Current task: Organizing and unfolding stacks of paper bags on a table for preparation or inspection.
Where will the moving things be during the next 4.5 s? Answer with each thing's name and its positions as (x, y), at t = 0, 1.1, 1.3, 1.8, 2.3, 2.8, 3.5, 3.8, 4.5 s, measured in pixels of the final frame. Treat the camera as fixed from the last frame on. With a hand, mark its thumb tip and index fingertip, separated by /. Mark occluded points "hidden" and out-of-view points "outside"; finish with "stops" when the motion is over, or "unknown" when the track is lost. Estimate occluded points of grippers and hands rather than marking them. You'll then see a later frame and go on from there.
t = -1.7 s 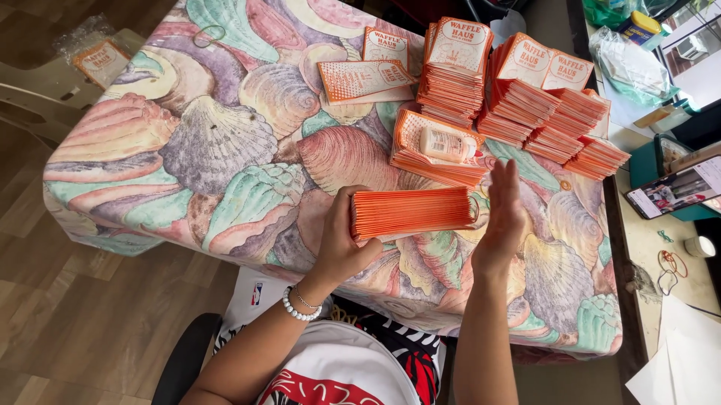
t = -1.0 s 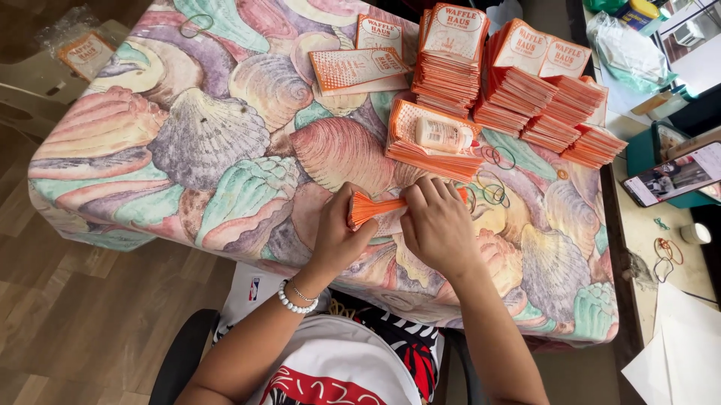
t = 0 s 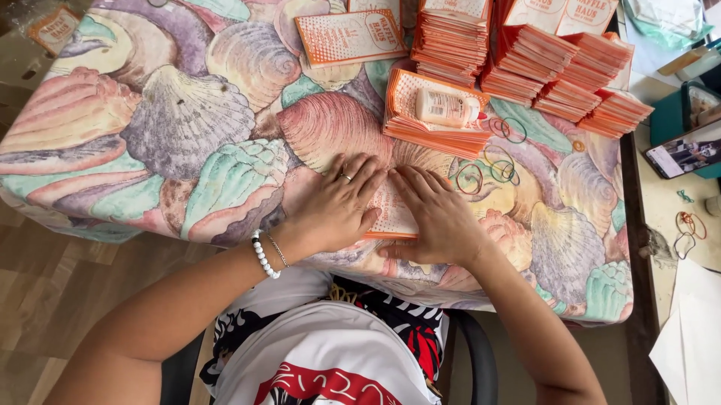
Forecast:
stack of orange and white paper bags: (389, 207) (403, 204) (402, 205) (394, 205) stops
left hand: (379, 212)/(383, 176) (360, 239)/(381, 188) (361, 239)/(380, 186) (362, 239)/(377, 189) (360, 237)/(375, 189) (392, 262)/(394, 177) (390, 214)/(392, 174) (391, 222)/(378, 201) (365, 245)/(373, 199)
right hand: (380, 261)/(390, 174) (440, 199)/(482, 163) (426, 190)/(431, 152) (379, 206)/(392, 165) (389, 212)/(393, 176) (382, 217)/(391, 178) (387, 214)/(391, 176) (402, 249)/(398, 166) (409, 250)/(387, 168)

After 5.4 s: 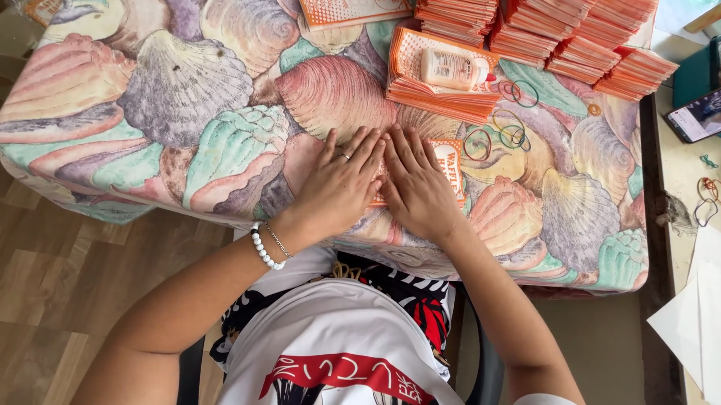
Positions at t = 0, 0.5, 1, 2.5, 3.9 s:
stack of orange and white paper bags: (395, 173) (395, 172) (393, 174) (431, 139) (426, 163)
left hand: (381, 179)/(384, 145) (375, 188)/(381, 147) (376, 185)/(384, 148) (395, 144)/(389, 149) (396, 162)/(401, 156)
right hand: (380, 181)/(383, 139) (412, 185)/(410, 144) (403, 171)/(397, 129) (455, 168)/(515, 106) (466, 154)/(462, 159)

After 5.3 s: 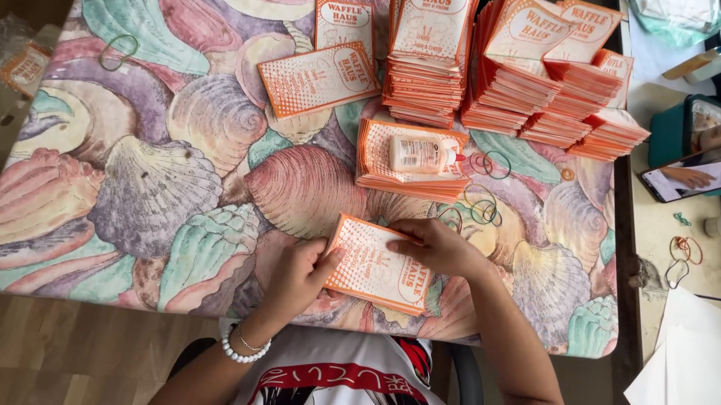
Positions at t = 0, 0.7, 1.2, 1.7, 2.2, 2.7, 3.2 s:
stack of orange and white paper bags: (380, 264) (375, 227) (397, 237) (447, 260) (398, 260) (426, 233) (398, 255)
left hand: (335, 249)/(333, 264) (326, 223)/(332, 243) (314, 242)/(301, 206) (361, 244)/(355, 213) (346, 249)/(346, 243) (382, 229)/(384, 218) (366, 276)/(380, 265)
right hand: (391, 245)/(385, 240) (418, 221)/(407, 210) (446, 232)/(440, 230) (496, 269)/(534, 296) (476, 271)/(456, 240) (417, 263)/(414, 272) (408, 259)/(403, 249)

